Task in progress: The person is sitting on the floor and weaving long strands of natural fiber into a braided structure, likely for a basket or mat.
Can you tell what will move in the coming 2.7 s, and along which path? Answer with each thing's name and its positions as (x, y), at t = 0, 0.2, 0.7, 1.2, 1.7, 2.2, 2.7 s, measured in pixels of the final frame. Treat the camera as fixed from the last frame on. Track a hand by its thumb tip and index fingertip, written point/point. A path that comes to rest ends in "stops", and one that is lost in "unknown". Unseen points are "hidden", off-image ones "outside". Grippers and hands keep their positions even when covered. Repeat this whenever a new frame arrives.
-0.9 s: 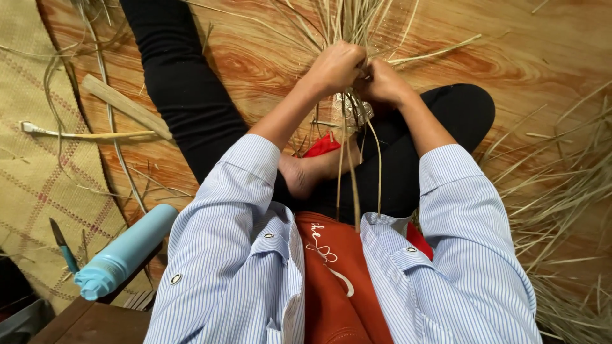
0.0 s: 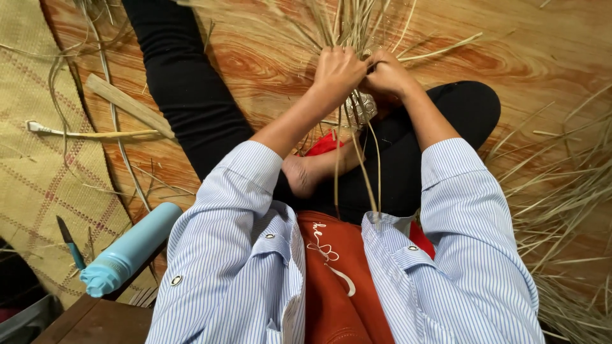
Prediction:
left hand: (346, 70)/(347, 61) (355, 83)/(352, 84) (337, 93)/(354, 85) (351, 84)/(344, 85) (344, 78)/(341, 77) (337, 82)/(335, 72) (347, 104)/(347, 101)
right hand: (359, 81)/(360, 83) (358, 80)/(366, 72) (355, 86)/(354, 84) (354, 88)/(354, 86) (347, 87)/(347, 86) (351, 88)/(347, 86) (348, 83)/(352, 80)

